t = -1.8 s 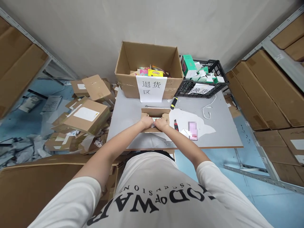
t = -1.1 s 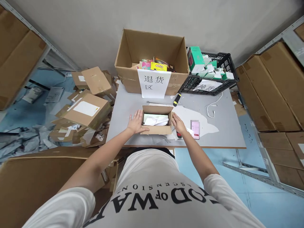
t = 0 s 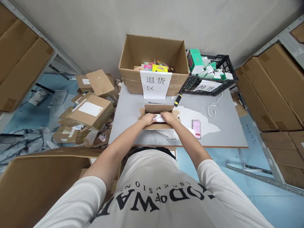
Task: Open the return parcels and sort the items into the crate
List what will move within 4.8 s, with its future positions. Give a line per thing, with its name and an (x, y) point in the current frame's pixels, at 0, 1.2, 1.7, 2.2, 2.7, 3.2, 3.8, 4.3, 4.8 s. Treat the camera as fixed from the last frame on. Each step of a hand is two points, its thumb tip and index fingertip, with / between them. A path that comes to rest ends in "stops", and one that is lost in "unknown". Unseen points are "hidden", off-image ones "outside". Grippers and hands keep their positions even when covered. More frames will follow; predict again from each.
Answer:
small brown cardboard shipping box: (159, 118) (159, 118) (159, 118) (159, 117) (158, 117) (157, 116) (152, 112) (148, 104) (149, 102)
crumpled white packing paper: (159, 118) (100, 133) hidden hidden hidden hidden hidden hidden hidden
green and white product box: hidden (155, 118) (154, 118) (161, 117) (154, 117) (158, 115) (162, 108) (168, 124) (165, 125)
left hand: (156, 122)/(156, 119) (105, 135)/(102, 135) (148, 120)/(150, 118) (151, 128)/(148, 128) (150, 134)/(148, 128) (151, 134)/(150, 125) (147, 125)/(148, 117) (143, 116)/(145, 107) (159, 130)/(158, 116)
right hand: (163, 117)/(161, 117) (167, 119)/(165, 116) (162, 122)/(158, 117) (151, 121)/(147, 117) (154, 122)/(148, 117) (159, 122)/(160, 115) (167, 114)/(169, 108) (173, 129)/(174, 124) (166, 133)/(167, 124)

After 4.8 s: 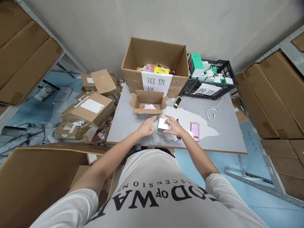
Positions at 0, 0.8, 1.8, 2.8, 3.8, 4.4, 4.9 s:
green and white product box: (163, 125) (164, 124) (165, 123) (166, 123) (163, 123) (163, 122) (169, 117)
cream thermos bottle: hidden hidden hidden hidden hidden (163, 124) (169, 118)
left hand: (156, 130)/(156, 116) (162, 132)/(161, 116) (162, 132)/(161, 115) (165, 125)/(164, 120) (162, 133)/(160, 116) (163, 131)/(163, 119) (170, 126)/(170, 114)
right hand: (163, 133)/(165, 125) (166, 130)/(165, 125) (172, 113)/(168, 116) (169, 127)/(168, 120) (163, 128)/(165, 124) (164, 126)/(164, 122) (173, 117)/(174, 112)

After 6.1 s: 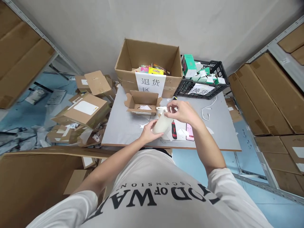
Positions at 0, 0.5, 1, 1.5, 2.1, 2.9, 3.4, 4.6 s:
green and white product box: (159, 115) hidden hidden hidden hidden hidden hidden (166, 116)
cream thermos bottle: (162, 122) (158, 123) (159, 124) (162, 119) (163, 123) (158, 123) (162, 120) (188, 112)
left hand: (163, 135)/(159, 121) (152, 133)/(162, 127) (152, 128)/(164, 130) (163, 134)/(156, 122) (155, 131)/(159, 124) (149, 128)/(162, 131) (154, 128)/(160, 125) (168, 122)/(167, 108)
right hand: (167, 113)/(167, 109) (168, 110)/(166, 102) unknown

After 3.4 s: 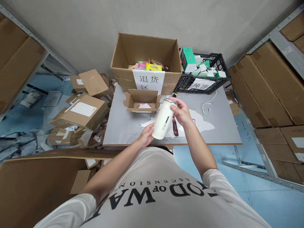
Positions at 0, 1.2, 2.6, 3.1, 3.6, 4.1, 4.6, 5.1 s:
cream thermos bottle: (164, 119) (190, 109) (168, 115) hidden hidden hidden hidden hidden
left hand: (156, 128)/(161, 124) (169, 120)/(168, 106) (168, 108)/(168, 109) (169, 111)/(169, 106) (165, 120)/(165, 112) (167, 115)/(167, 111) (170, 110)/(168, 109) (166, 113)/(166, 107)
right hand: (171, 107)/(170, 99) (197, 110)/(205, 98) (166, 119)/(169, 115) (168, 122)/(168, 115) (177, 120)/(172, 117) (173, 120)/(171, 119) (173, 120)/(171, 121) (173, 120)/(172, 121)

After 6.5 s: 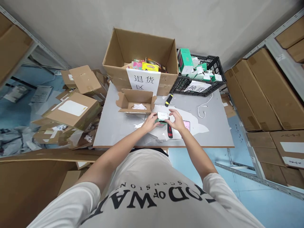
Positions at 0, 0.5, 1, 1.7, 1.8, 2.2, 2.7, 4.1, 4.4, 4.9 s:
small brown cardboard shipping box: (136, 101) (136, 101) (136, 101) (136, 101) (136, 101) (136, 101) (136, 101) (136, 101) (137, 103) (96, 97)
green and white product box: (162, 118) (161, 119) (161, 119) (160, 119) (160, 119) (160, 119) (234, 56) (208, 66) stops
left hand: (159, 123)/(160, 118) (157, 121)/(159, 117) (157, 123)/(159, 116) (157, 124)/(160, 119) (157, 124)/(160, 119) (147, 121)/(149, 113) (147, 120)/(148, 114) (122, 115)/(112, 107) (128, 111)/(125, 107) (84, 114)/(78, 104)
right hand: (166, 120)/(167, 118) (165, 122)/(163, 120) (164, 124)/(163, 123) (162, 126)/(160, 120) (162, 125)/(160, 119) (163, 122)/(162, 118) (236, 62)/(245, 60) (167, 103)/(169, 95) (150, 116)/(148, 106) (116, 107)/(115, 94)

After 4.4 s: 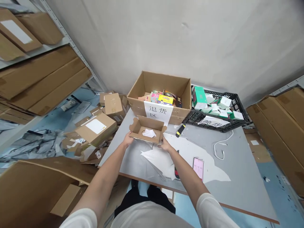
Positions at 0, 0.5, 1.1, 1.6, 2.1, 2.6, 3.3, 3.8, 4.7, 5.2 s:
small brown cardboard shipping box: (148, 130) (115, 123) (81, 121) (82, 118) stops
scrap of clear tape: (187, 172) (187, 172) (187, 172) (187, 172) (187, 172) (187, 172) (187, 172) (186, 159) (129, 156) (89, 154)
left hand: (138, 137)/(137, 133) (101, 136)/(100, 126) (74, 136)/(64, 128) unknown
right hand: (158, 146)/(159, 134) (128, 133)/(131, 121) (94, 130)/(104, 117) (102, 136)/(110, 125) (168, 167)/(167, 161) (198, 179)/(203, 175) (193, 174)/(192, 167) (187, 156)/(186, 157) (166, 171)/(166, 169) (187, 177)/(191, 173)

